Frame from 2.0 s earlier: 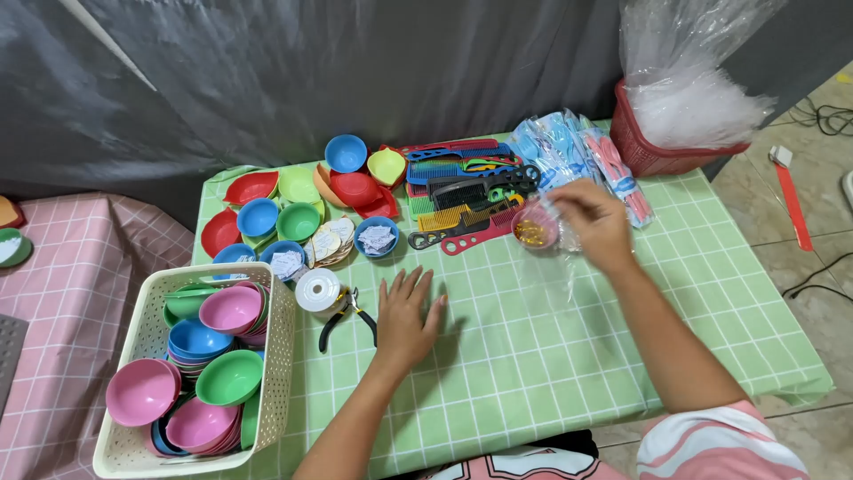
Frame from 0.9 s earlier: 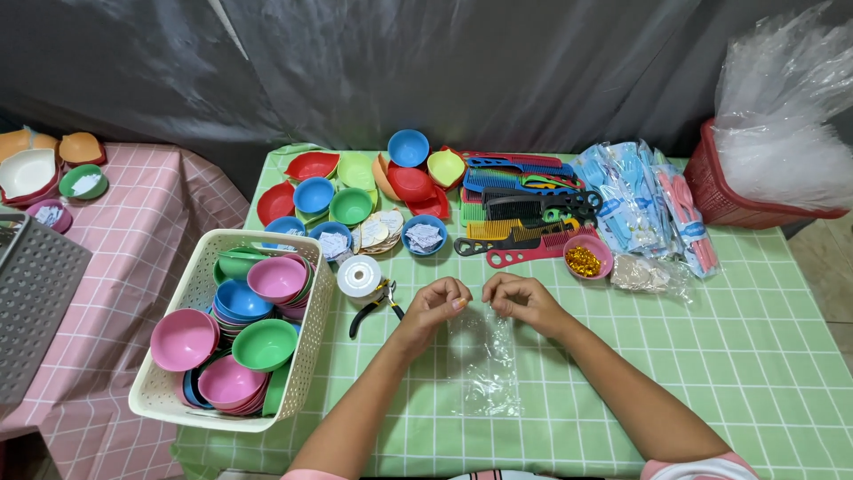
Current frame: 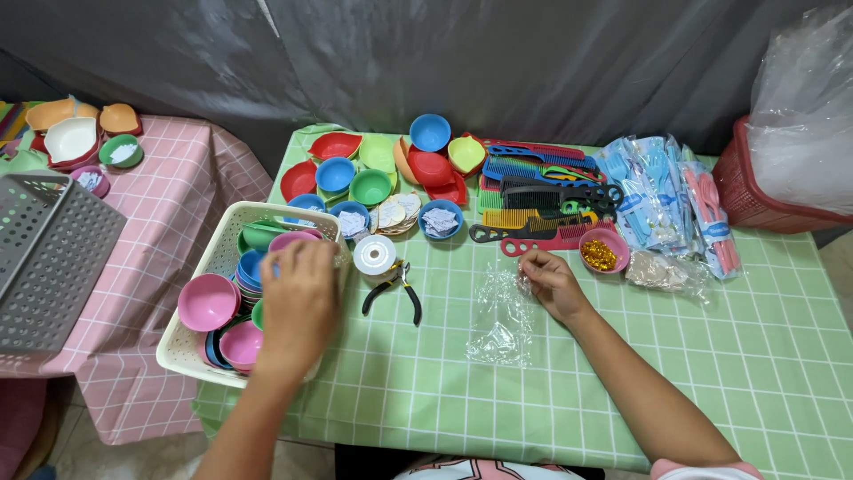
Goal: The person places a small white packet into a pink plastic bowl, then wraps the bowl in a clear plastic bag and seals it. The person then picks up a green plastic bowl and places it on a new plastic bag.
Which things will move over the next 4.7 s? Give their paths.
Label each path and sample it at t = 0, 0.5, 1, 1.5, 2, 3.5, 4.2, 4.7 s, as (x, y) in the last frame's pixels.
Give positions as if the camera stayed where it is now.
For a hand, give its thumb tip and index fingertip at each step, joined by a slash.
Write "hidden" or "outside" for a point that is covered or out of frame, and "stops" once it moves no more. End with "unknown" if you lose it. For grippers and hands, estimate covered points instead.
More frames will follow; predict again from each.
clear plastic bag: (501, 316) (502, 316) (506, 317) (515, 334) (509, 331) (517, 331) stops
pink plastic bowl: (293, 248) (293, 241) (470, 229) (487, 245) (495, 254) stops
left hand: (334, 271)/(335, 251) (277, 263)/(286, 259) (456, 257)/(472, 248) (471, 269)/(489, 265) (470, 270)/(489, 269) (459, 228)/(468, 227) (488, 253)/(495, 258) (484, 274)/(497, 223)
right hand: (524, 261)/(521, 266) (523, 261)/(520, 267) (523, 261)/(518, 267) (512, 278)/(510, 284) (517, 287)/(514, 285) (523, 272)/(518, 274) stops

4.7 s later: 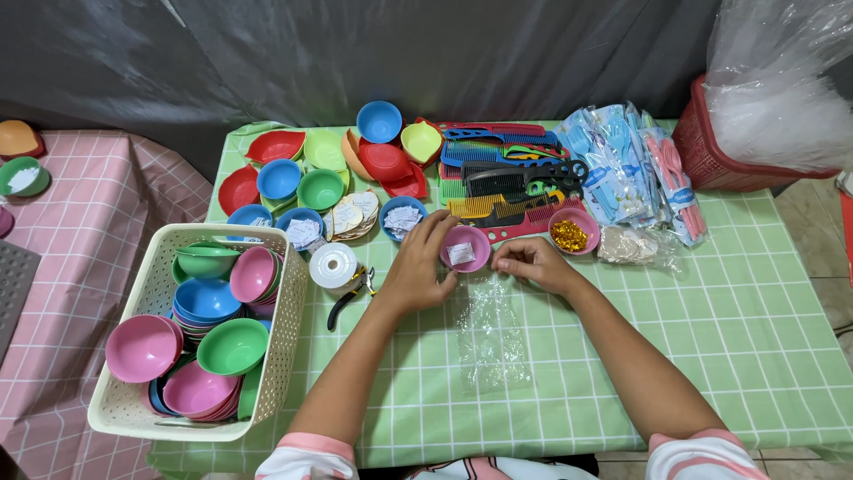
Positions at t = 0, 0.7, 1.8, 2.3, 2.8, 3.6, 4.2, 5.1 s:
clear plastic bag: (493, 333) (495, 336) (495, 336) (500, 328) (477, 309) (471, 304) (471, 306) (479, 304)
pink plastic bowl: (465, 249) (466, 245) (483, 249) (489, 244) (484, 244) (478, 244) (481, 250) (476, 252)
small white packet: (460, 253) (458, 250) (479, 253) (486, 242) (481, 241) (478, 242) (480, 249) (478, 253)
left hand: (452, 274)/(459, 218) (461, 272)/(462, 219) (474, 275)/(474, 222) (464, 294)/(459, 290) (465, 268)/(460, 263) (468, 258)/(457, 226) (472, 261)/(470, 217) (468, 257)/(468, 218)
right hand: (495, 264)/(490, 266) (492, 285)/(491, 273) (500, 235)/(481, 226) (505, 229)/(487, 222) (504, 227)/(490, 218) (495, 229)/(482, 215) (490, 249)/(487, 224) (505, 245)/(490, 224)

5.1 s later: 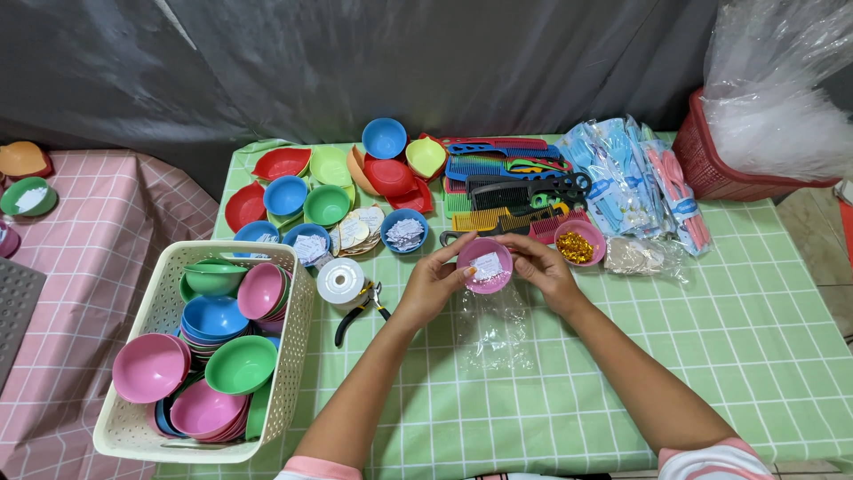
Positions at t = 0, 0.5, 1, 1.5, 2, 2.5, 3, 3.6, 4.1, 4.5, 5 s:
clear plastic bag: (490, 317) (483, 307) (481, 304) (481, 294) (486, 292) (484, 295) (493, 298) (482, 302) (479, 303) (488, 306) (493, 308)
pink plastic bowl: (484, 265) (484, 273) (482, 283) (489, 268) (487, 276) (486, 280) (492, 286) (481, 304) (478, 305) (488, 308) (494, 309)
small white packet: (486, 267) (482, 271) (479, 282) (485, 268) (485, 274) (482, 276) (488, 286) (481, 300) (479, 304) (488, 306) (488, 310)
left hand: (477, 271)/(475, 231) (473, 266)/(476, 240) (478, 265)/(477, 243) (487, 293)/(480, 239) (487, 293)/(482, 245) (470, 259)/(477, 243) (477, 265)/(479, 256) (469, 260)/(467, 260) (464, 256)/(465, 253) (472, 268)/(465, 246) (483, 287)/(461, 241)
right hand: (513, 258)/(497, 237) (501, 266)/(495, 246) (499, 263)/(495, 255) (509, 248)/(499, 243) (503, 251)/(492, 252) (499, 256)/(497, 255) (506, 246)/(503, 253) (499, 255)/(496, 252) (501, 251)/(487, 243) (503, 247)/(493, 236) (492, 264)/(492, 260)

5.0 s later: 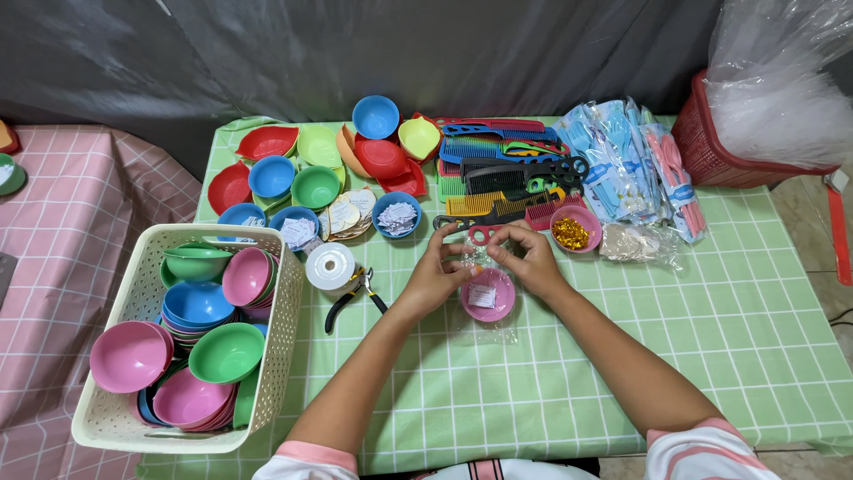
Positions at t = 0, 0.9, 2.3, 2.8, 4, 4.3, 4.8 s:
clear plastic bag: (488, 295) (485, 295) (470, 259) (473, 263) (463, 251) (462, 254) (476, 268)
pink plastic bowl: (488, 295) (487, 295) (472, 267) (473, 272) (463, 255) (462, 259) (477, 275)
small white packet: (482, 296) (481, 295) (467, 266) (469, 275) (460, 256) (461, 262) (477, 275)
left hand: (478, 273)/(455, 225) (476, 270)/(460, 228) (467, 245)/(464, 223) (466, 248)/(462, 227) (449, 234)/(445, 218) (448, 235)/(451, 222) (471, 252)/(468, 229)
right hand: (487, 249)/(487, 245) (494, 235)/(493, 242) (491, 239)/(481, 226) (487, 240)/(481, 224) (472, 277)/(476, 219) (472, 281)/(478, 222) (485, 252)/(473, 259)

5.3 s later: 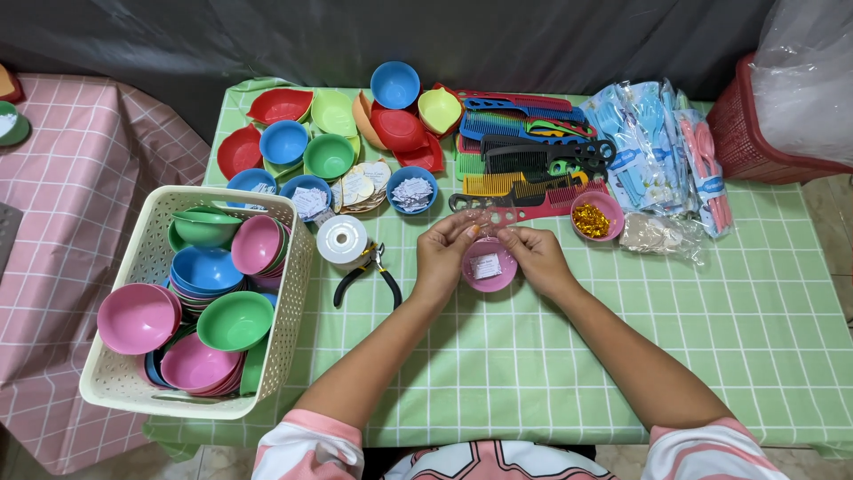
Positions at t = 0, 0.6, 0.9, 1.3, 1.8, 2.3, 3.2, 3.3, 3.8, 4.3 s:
clear plastic bag: (488, 257) (486, 276) (485, 293) (495, 256) (501, 245) (495, 247) (481, 279) (477, 280) (476, 288) (490, 268)
pink plastic bowl: (488, 264) (486, 281) (485, 297) (495, 262) (499, 252) (494, 252) (481, 282) (477, 284) (476, 292) (490, 272)
small white packet: (485, 265) (484, 284) (487, 300) (490, 265) (498, 255) (491, 255) (479, 283) (479, 288) (476, 296) (492, 276)
left hand: (477, 227)/(477, 209) (495, 238)/(476, 213) (490, 232)/(476, 237) (487, 225)/(457, 189) (489, 227)/(494, 224) (484, 229)/(486, 220) (495, 239)/(471, 194) (480, 229)/(461, 196) (482, 228)/(472, 204) (479, 219)/(472, 204)
right hand: (494, 224)/(490, 249) (486, 243)/(480, 258) (477, 264)/(472, 274) (504, 226)/(493, 238) (514, 222)/(504, 220) (514, 221)/(501, 221) (477, 254)/(470, 256) (471, 258)/(465, 260) (466, 267)/(464, 276) (490, 245)/(481, 247)

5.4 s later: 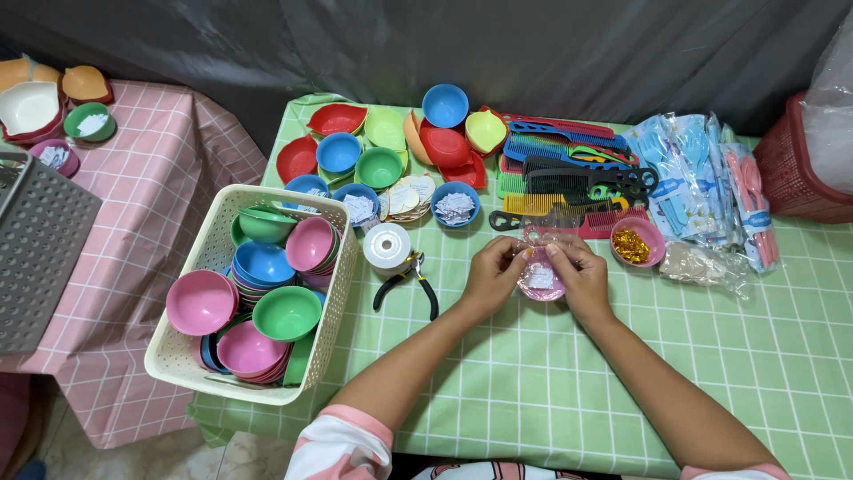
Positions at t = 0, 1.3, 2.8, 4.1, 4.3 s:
clear plastic bag: (542, 268) (512, 259) (512, 259) (521, 257) (519, 256)
pink plastic bowl: (542, 273) (512, 257) (512, 257) (521, 256) (520, 255)
small white packet: (540, 277) (506, 266) (506, 266) (516, 265) (516, 264)
left hand: (528, 252)/(528, 252) (501, 290)/(505, 280) (350, 183)/(357, 183) (533, 279)/(499, 210) (534, 280)/(495, 211)
right hand: (548, 247)/(543, 241) (582, 226)/(577, 216) (571, 246)/(568, 231) (641, 256)/(635, 243) (642, 251)/(635, 241)

